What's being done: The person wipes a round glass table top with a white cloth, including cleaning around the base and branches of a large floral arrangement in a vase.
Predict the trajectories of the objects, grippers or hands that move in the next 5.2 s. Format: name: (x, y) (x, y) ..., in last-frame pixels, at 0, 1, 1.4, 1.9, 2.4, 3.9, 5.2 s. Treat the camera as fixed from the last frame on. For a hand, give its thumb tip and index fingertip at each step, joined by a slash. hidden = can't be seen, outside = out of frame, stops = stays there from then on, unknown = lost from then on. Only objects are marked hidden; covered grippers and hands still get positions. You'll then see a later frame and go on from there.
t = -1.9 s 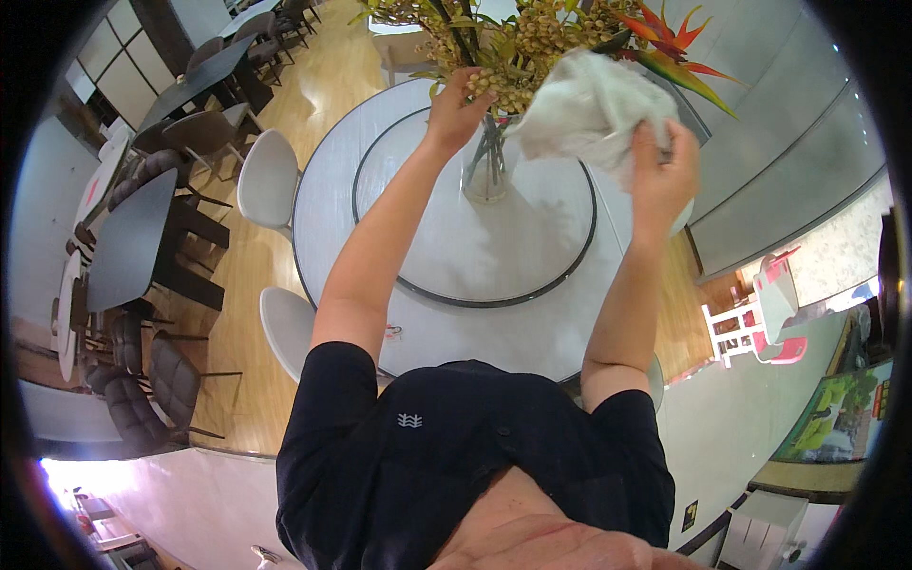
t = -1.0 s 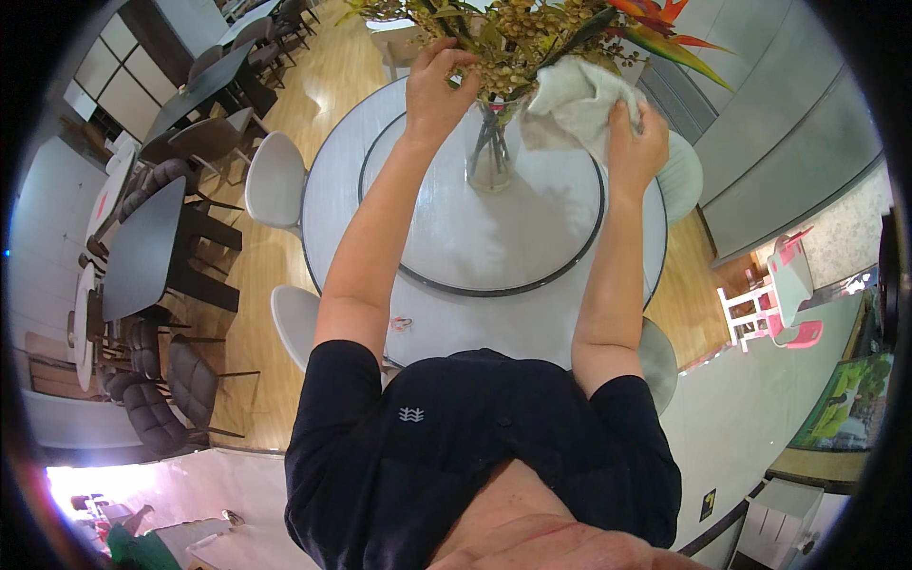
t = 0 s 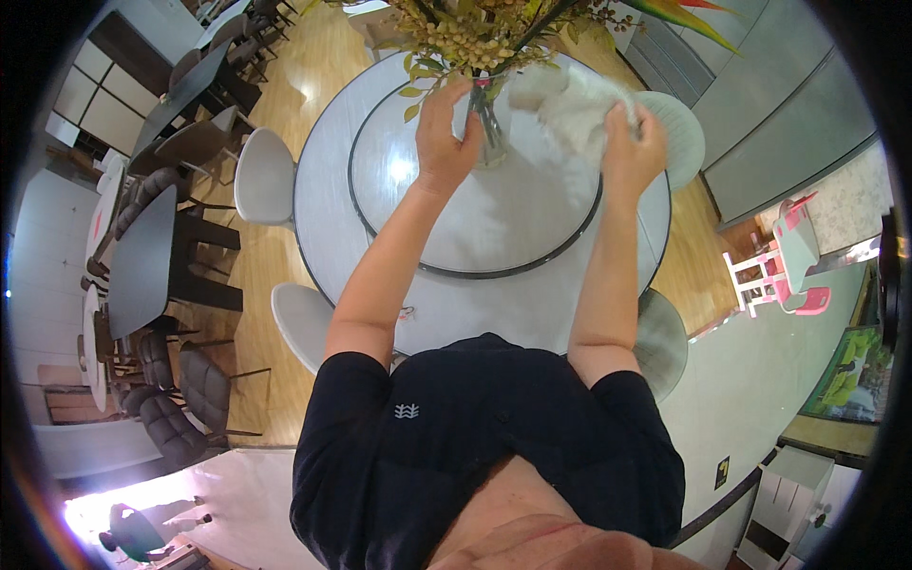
white cloth: (577, 108) (550, 52) (527, 61) (511, 103) (560, 49) (555, 117) (676, 116)
glass vase with flower arrangement: (482, 40) (485, 29) (475, 29) (481, 26) (478, 30) (472, 42) (578, 29)
left hand: (471, 113)/(466, 84) (501, 75)/(504, 64) (496, 104)/(493, 70) (483, 117)/(484, 84) (482, 112)/(484, 79) (454, 106)/(456, 81) (547, 113)/(541, 80)
right hand: (611, 104)/(626, 103) (573, 38)/(577, 40) (541, 69)/(553, 71) (516, 107)/(528, 114) (579, 49)/(582, 47) (580, 138)/(585, 129) (683, 115)/(684, 109)

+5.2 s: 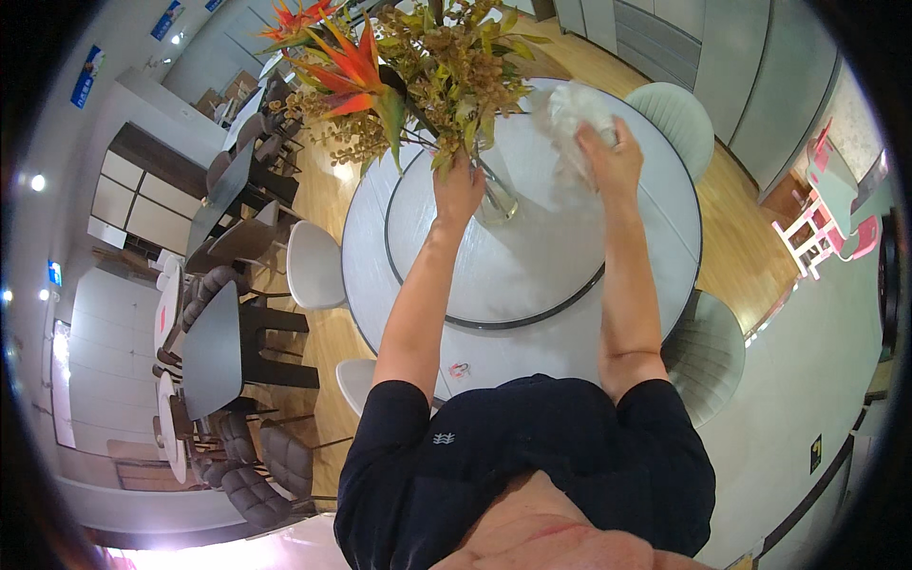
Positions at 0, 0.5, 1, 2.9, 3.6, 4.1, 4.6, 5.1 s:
white cloth: (577, 125) (555, 52) (546, 40) (517, 106) (426, 93) (419, 100) (417, 103) (415, 78)
glass vase with flower arrangement: (442, 100) (424, 94) (412, 100) (414, 123) (388, 140) (376, 143) (379, 141) (389, 134)
left hand: (481, 168)/(466, 140) (484, 167)/(464, 134) (484, 166)/(457, 134) (440, 181)/(436, 153) (418, 206)/(416, 177) (408, 216)/(405, 185) (413, 213)/(408, 181) (422, 208)/(417, 177)
right hand: (578, 122)/(588, 112) (558, 57)/(565, 36) (541, 45)/(554, 31) (524, 110)/(532, 101) (437, 95)/(456, 73) (428, 84)/(458, 59) (423, 90)/(445, 53) (431, 88)/(443, 52)

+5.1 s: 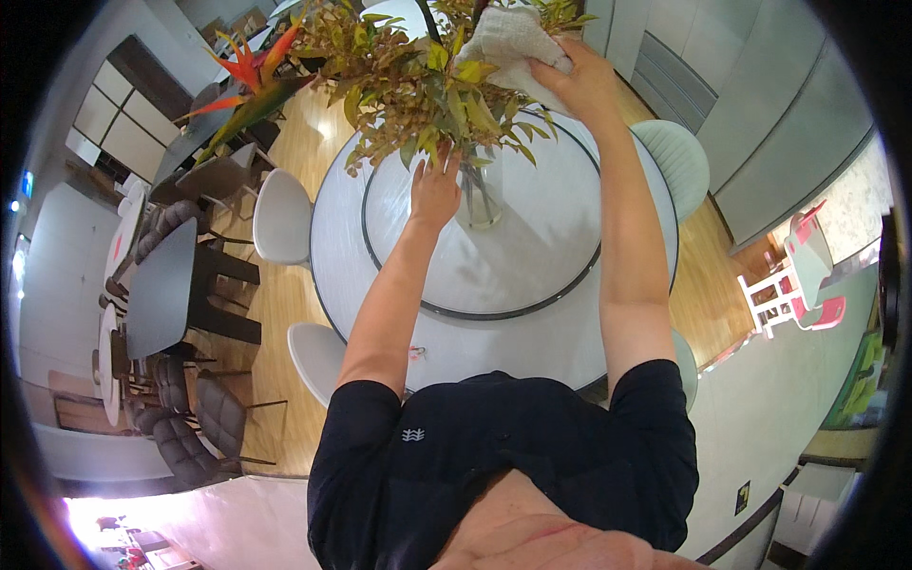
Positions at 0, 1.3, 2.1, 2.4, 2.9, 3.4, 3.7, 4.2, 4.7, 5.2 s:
white cloth: (513, 51) (487, 85) (507, 45) (493, 52) (493, 72) (450, 21) outside outside (382, 31) outside
glass vase with flower arrangement: (439, 97) (430, 102) (420, 112) (421, 111) (423, 103) (377, 114) (372, 109) (360, 111) (369, 115) (377, 110)
left hand: (451, 183)/(455, 149) (438, 177)/(425, 152) (422, 186)/(409, 152) (425, 189)/(412, 153) (424, 184)/(409, 150) (395, 204)/(382, 169) (387, 204)/(378, 171) (379, 206)/(371, 172) (383, 208)/(373, 172) (388, 204)/(377, 169)
right hand: (530, 67)/(547, 37) (514, 103)/(519, 78) (511, 26)/(535, 6) (507, 56)/(526, 41) (508, 86)/(522, 71) (451, 4)/outside outside outside (405, 31)/(407, 1) outside

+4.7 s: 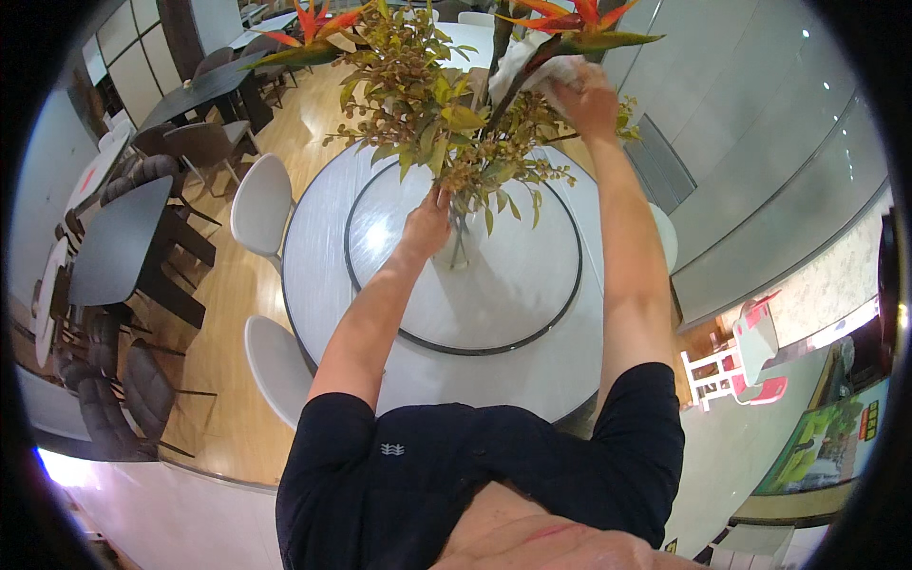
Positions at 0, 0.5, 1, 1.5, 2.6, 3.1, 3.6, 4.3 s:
white cloth: (533, 71) (599, 79) (600, 101) (589, 158) (632, 128) (669, 174) (542, 204) (522, 190)
glass vase with flower arrangement: (459, 131) (465, 129) (472, 134) (489, 139) (495, 139) (492, 144) (494, 144) (479, 141)
left hand: (441, 221)/(443, 184) (445, 218)/(446, 183) (454, 223)/(453, 184) (472, 222)/(466, 182) (477, 222)/(472, 183) (480, 220)/(473, 184) (485, 216)/(477, 181) (482, 199)/(471, 171)
right hand: (552, 81)/(564, 59) (610, 84)/(631, 73) (619, 117)/(640, 101) (607, 175)/(624, 162) (646, 134)/(658, 137) (681, 184)/(683, 189) (548, 205)/(549, 204) (515, 195)/(526, 191)

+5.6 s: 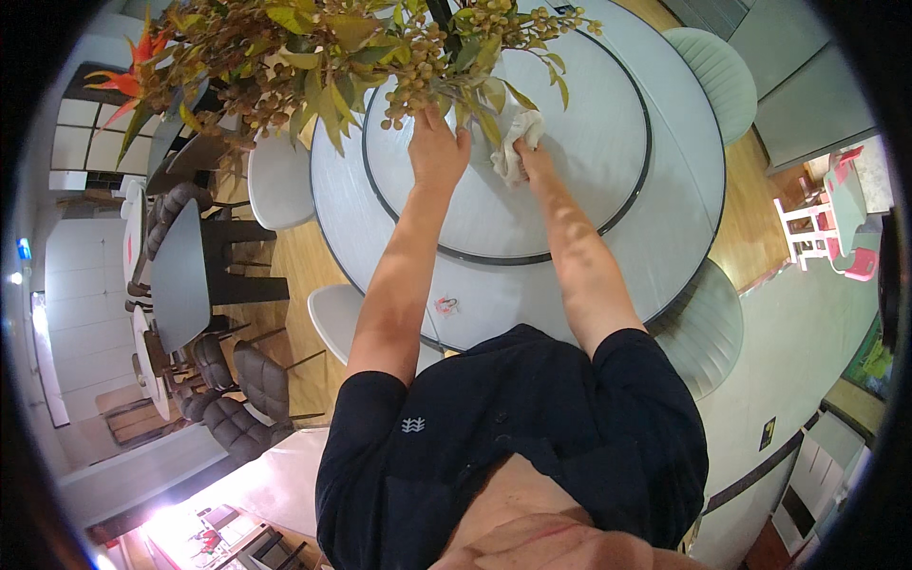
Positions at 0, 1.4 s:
white cloth: (516, 144) (377, 190)
glass vase with flower arrangement: (416, 54) (367, 112)
left hand: (460, 132)/(429, 98) (354, 200)/(348, 193)
right hand: (514, 135)/(520, 139) (376, 200)/(402, 154)

